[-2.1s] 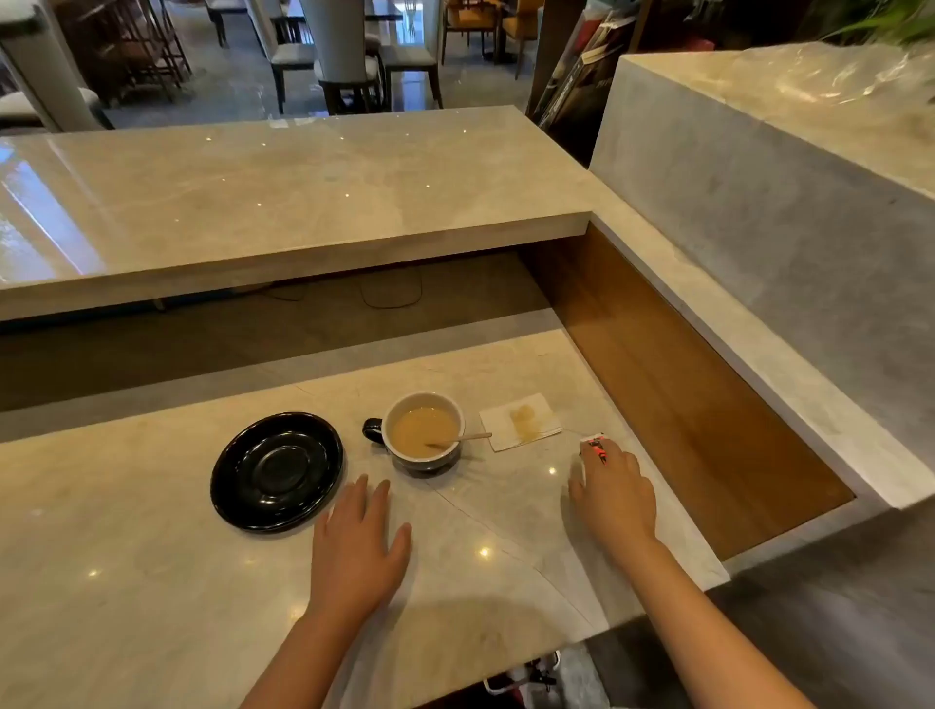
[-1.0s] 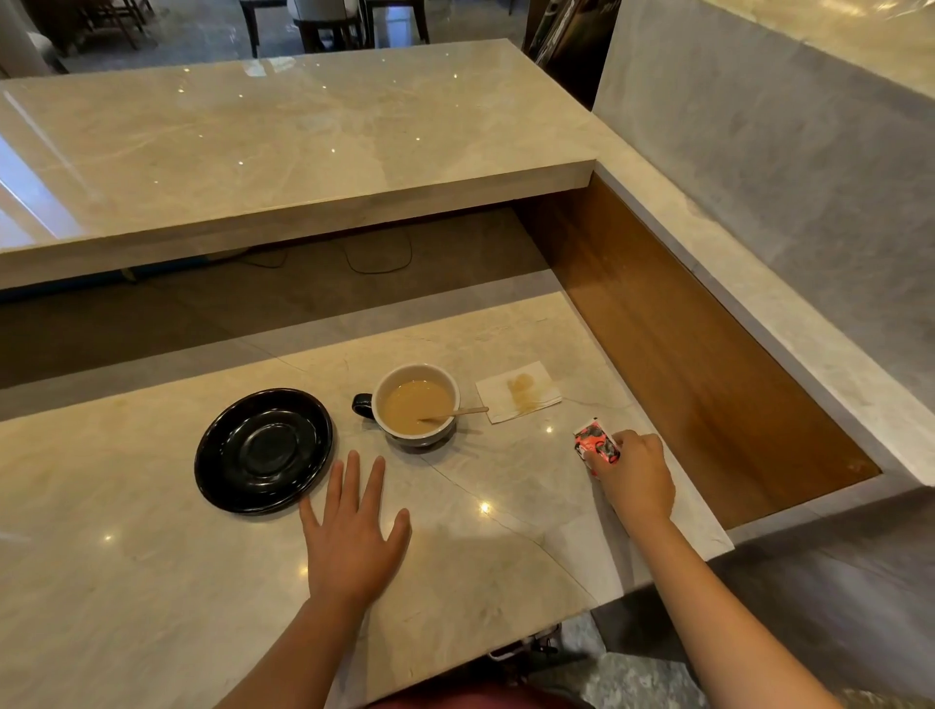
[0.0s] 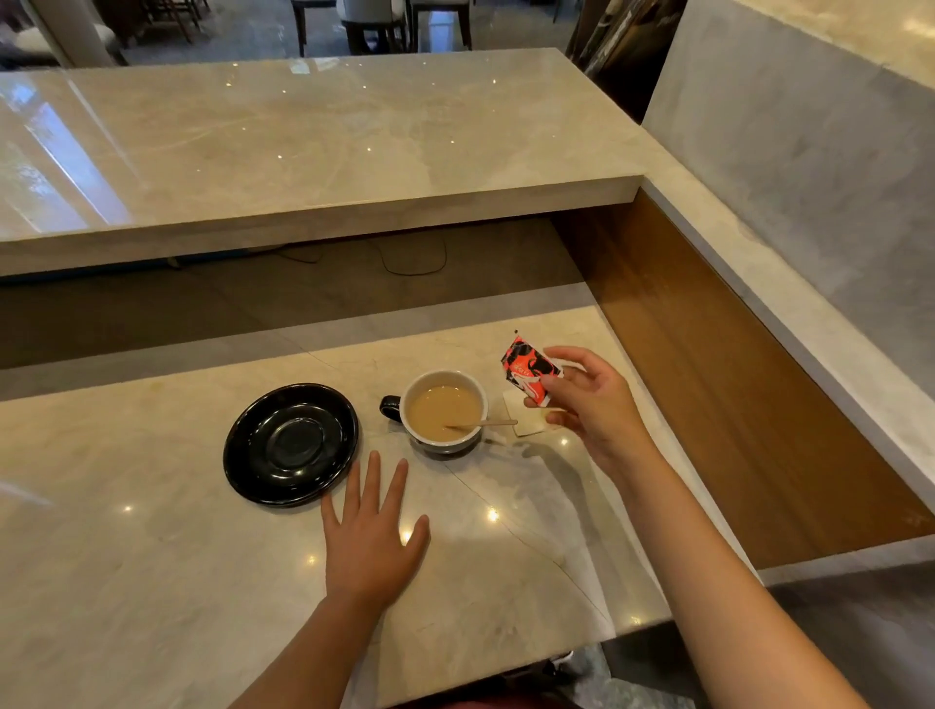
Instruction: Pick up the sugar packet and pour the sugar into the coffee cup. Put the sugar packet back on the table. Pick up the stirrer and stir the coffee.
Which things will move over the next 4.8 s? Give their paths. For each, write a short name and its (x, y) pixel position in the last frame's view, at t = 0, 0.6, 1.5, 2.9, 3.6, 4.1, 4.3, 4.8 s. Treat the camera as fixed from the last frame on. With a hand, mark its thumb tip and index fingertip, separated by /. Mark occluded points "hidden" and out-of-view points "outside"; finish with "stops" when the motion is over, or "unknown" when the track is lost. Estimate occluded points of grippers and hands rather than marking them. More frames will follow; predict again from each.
red and black sugar packet: (529, 370) (474, 365) (582, 343) (633, 447) stops
wooden stirrer: (482, 424) (482, 424) (482, 424) (482, 424) (482, 424) (458, 400) (456, 388) (482, 423)
right hand: (537, 375)/(541, 348) (488, 367)/(476, 343) (579, 364)/(586, 353) (623, 475)/(623, 443) (518, 437)/(531, 412) (479, 383)/(472, 376) (474, 375)/(466, 364) (498, 419)/(487, 411)

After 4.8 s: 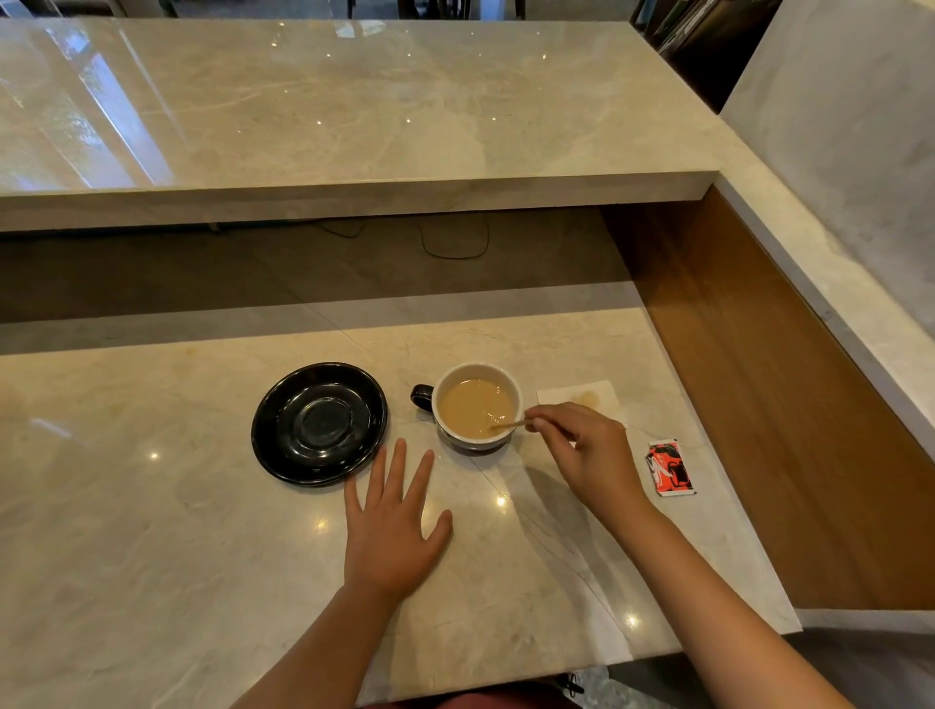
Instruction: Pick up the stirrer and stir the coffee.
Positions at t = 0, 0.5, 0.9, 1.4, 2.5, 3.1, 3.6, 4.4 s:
wooden stirrer: (517, 424) (507, 386) (520, 417) (498, 391) (502, 389) (499, 416) (516, 387) (551, 415)
right hand: (535, 422)/(524, 412) (527, 384)/(518, 375) (538, 408)/(529, 402) (513, 392)/(506, 382) (520, 390)/(512, 381) (530, 403)/(517, 398) (537, 383)/(529, 376) (599, 402)/(585, 399)

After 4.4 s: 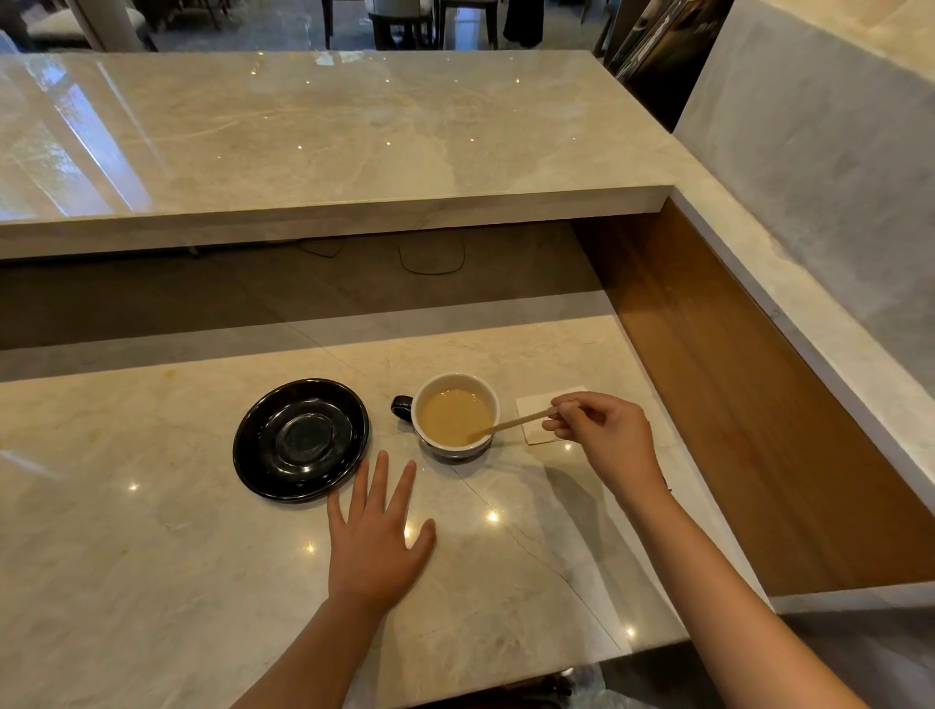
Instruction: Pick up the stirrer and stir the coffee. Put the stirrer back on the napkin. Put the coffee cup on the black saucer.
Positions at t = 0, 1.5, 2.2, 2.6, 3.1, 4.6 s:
wooden stirrer: (523, 420) (569, 442) hidden hidden hidden (548, 430)
black and white coffee cup: (454, 417) (454, 417) (454, 417) (449, 415) (447, 416) (281, 420)
right hand: (568, 405)/(554, 402) (588, 504)/(581, 491) (441, 447)/(449, 374) (437, 461)/(422, 376) (432, 458)/(420, 379) (271, 468)/(254, 389)

